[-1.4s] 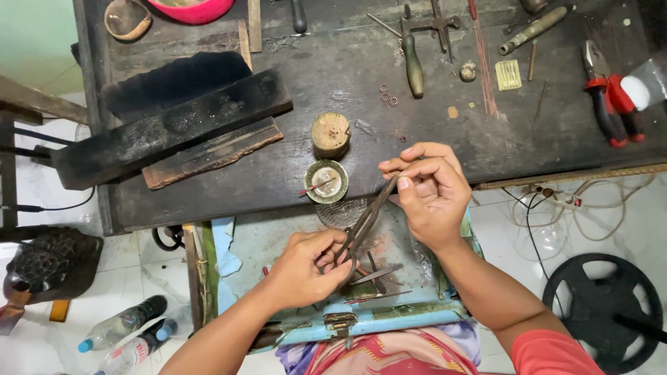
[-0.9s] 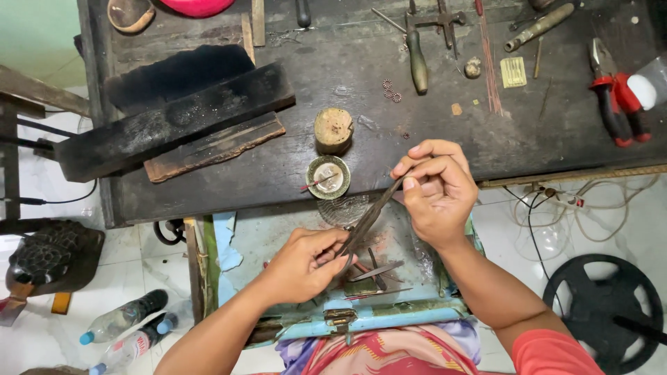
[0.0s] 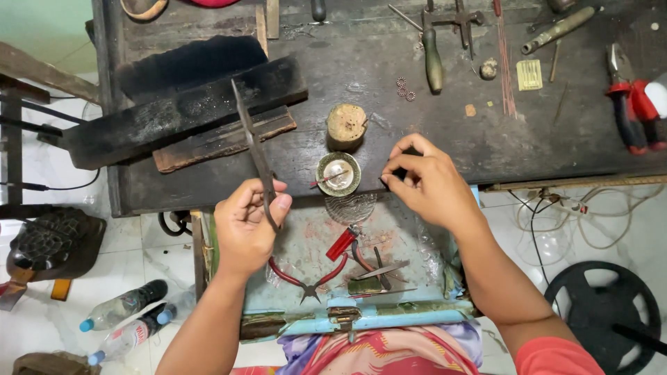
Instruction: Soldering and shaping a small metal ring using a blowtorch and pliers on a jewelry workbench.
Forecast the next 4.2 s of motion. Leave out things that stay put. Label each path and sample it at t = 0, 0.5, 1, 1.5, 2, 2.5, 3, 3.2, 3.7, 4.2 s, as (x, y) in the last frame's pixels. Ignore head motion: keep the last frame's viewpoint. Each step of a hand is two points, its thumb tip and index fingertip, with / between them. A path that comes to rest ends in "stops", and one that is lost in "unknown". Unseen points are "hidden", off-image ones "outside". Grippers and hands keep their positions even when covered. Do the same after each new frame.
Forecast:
dark metal scissors: (257, 156) (264, 156) (268, 152) (290, 178) (334, 245) (314, 235) stops
left hand: (284, 198)/(283, 190) (286, 197)/(282, 190) (288, 194)/(284, 187) (293, 203)/(283, 194) (307, 261)/(305, 248) (303, 245)/(295, 244) (317, 210)/(321, 208) (300, 193)/(304, 189) (296, 189)/(301, 185) (291, 188)/(295, 183)
right hand: (391, 178)/(389, 176) (387, 175)/(384, 169) (391, 172)/(385, 167) (415, 149)/(412, 141) (438, 135)/(446, 135) (411, 154)/(422, 145) (404, 163)/(413, 151) (408, 162)/(421, 147) (462, 125)/(477, 125) (427, 139)/(446, 123)

